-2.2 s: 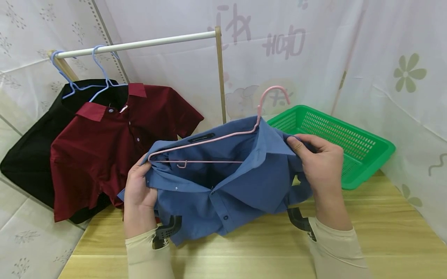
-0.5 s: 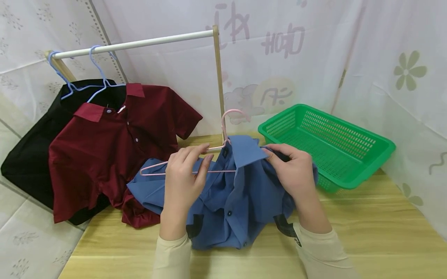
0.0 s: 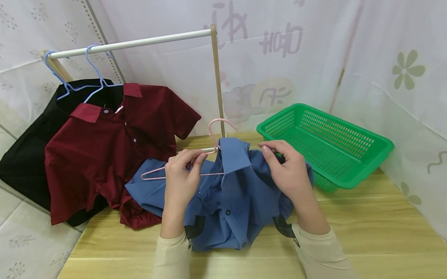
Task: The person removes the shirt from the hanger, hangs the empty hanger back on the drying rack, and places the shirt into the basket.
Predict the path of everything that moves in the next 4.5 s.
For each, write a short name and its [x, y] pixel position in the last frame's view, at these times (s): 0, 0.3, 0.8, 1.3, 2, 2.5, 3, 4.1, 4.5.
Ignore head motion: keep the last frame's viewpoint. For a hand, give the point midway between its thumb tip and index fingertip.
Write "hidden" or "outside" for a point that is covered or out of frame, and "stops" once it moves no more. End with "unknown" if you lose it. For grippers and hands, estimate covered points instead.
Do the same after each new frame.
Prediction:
pink clothes hanger: [216, 153] [216, 153] [217, 156] [214, 157] [181, 157] [155, 157] [141, 156] [124, 92] hidden
left hand: [214, 155] [215, 156] [215, 157] [211, 158] [178, 157] [153, 160] [138, 162] [115, 98] unknown
right hand: [269, 146] [265, 139] [241, 154] [244, 157] [259, 155] [275, 149] [276, 150] [268, 167] unknown

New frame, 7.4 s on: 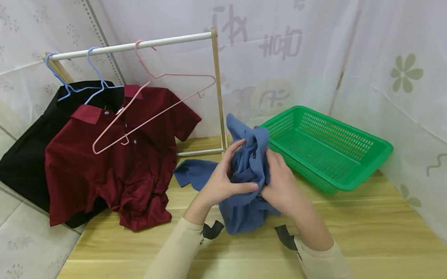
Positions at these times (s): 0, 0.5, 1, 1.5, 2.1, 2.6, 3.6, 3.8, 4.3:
blue collared shirt: [243, 178] [231, 203] [225, 203] [227, 202] [231, 200] [231, 193] [245, 201] [240, 204] [232, 209]
left hand: [258, 161] [241, 182] [204, 184] [209, 187] [228, 192] [244, 220] [253, 198] [243, 199] [238, 215]
right hand: [265, 166] [247, 193] [257, 186] [270, 188] [264, 191] [254, 206] unknown

